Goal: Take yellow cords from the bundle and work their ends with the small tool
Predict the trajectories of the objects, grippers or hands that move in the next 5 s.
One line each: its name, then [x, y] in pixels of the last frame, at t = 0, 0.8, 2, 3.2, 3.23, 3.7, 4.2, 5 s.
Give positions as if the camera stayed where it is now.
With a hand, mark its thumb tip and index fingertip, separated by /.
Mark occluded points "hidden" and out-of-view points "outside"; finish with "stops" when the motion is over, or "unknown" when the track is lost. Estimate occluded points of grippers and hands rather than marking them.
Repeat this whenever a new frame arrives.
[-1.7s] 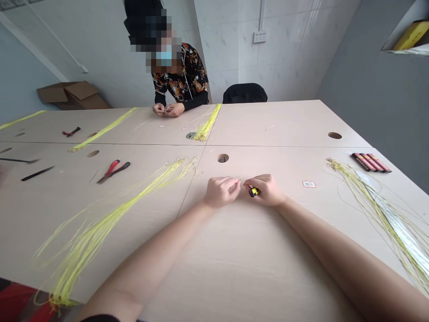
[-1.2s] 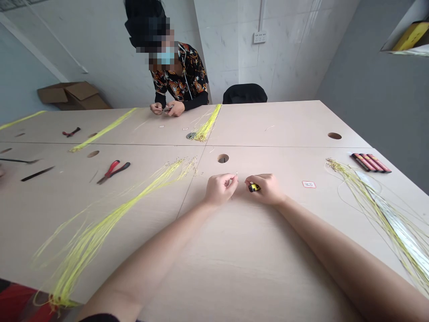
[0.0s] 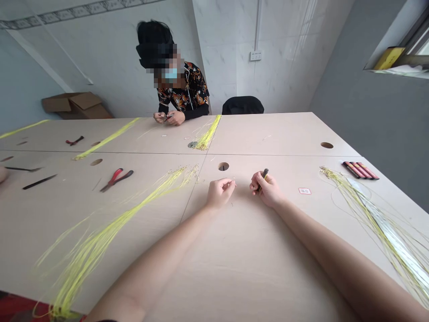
small black and yellow tool: [263, 179] [259, 180] [251, 185] [250, 186] [250, 187] [251, 184] [255, 180] [248, 184]
right hand: [255, 173]/[255, 181] [251, 180]/[257, 187] [246, 189]/[254, 192] [245, 189]/[252, 192] [245, 189]/[252, 192] [245, 187]/[253, 190] [244, 183]/[254, 190] [237, 189]/[246, 195]

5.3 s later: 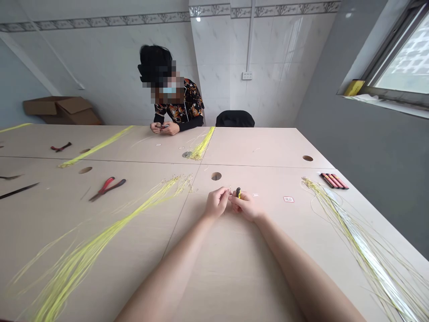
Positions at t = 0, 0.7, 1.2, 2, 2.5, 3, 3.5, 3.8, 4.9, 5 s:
right hand: [229, 197]/[236, 202] [234, 194]/[238, 202] [237, 191]/[241, 206] [245, 190]/[246, 202] [240, 193]/[243, 204] [240, 190]/[240, 202] [239, 190]/[239, 200] [238, 194]/[240, 203] [241, 188]/[240, 202] [243, 188]/[242, 201]

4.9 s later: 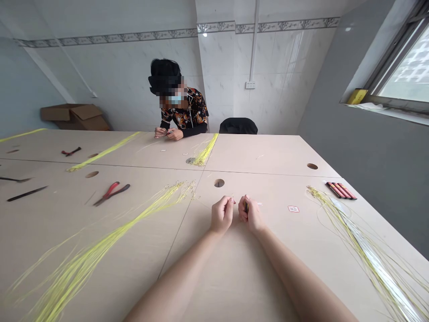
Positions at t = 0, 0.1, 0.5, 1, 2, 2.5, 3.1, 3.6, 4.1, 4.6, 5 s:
right hand: [244, 196]/[244, 211] [247, 196]/[246, 209] [246, 198]/[246, 210] [243, 199]/[244, 212] [239, 200]/[238, 217] [248, 192]/[242, 205] [242, 199]/[245, 215] [240, 204]/[246, 217] stops

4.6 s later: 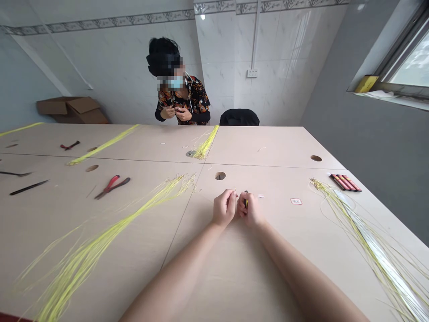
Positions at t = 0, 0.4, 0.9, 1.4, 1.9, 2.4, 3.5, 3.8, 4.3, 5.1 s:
small black and yellow tool: [246, 200] [244, 203] [243, 204] [244, 203] [245, 203] [244, 202] [254, 194] stops
right hand: [241, 194]/[245, 207] [240, 196]/[243, 208] [238, 196]/[243, 209] [240, 196]/[245, 208] [241, 198]/[245, 207] [240, 197]/[245, 206] [243, 193]/[245, 196] [241, 193]/[240, 195] stops

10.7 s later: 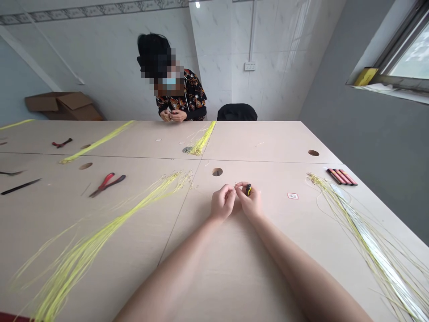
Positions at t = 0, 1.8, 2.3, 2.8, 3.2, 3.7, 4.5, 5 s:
small black and yellow tool: [248, 190] hidden hidden outside [323, 169] [317, 170] [277, 179] [274, 181]
single thin yellow cord: [235, 188] hidden hidden [417, 218] [360, 248] [327, 211] hidden hidden
left hand: [234, 191]/[232, 197] [236, 188]/[237, 192] [240, 193]/[239, 194] [240, 194]/[239, 199] [240, 195]/[239, 200] [240, 196]/[239, 200] [231, 194]/[232, 196] [188, 194]/[191, 189]

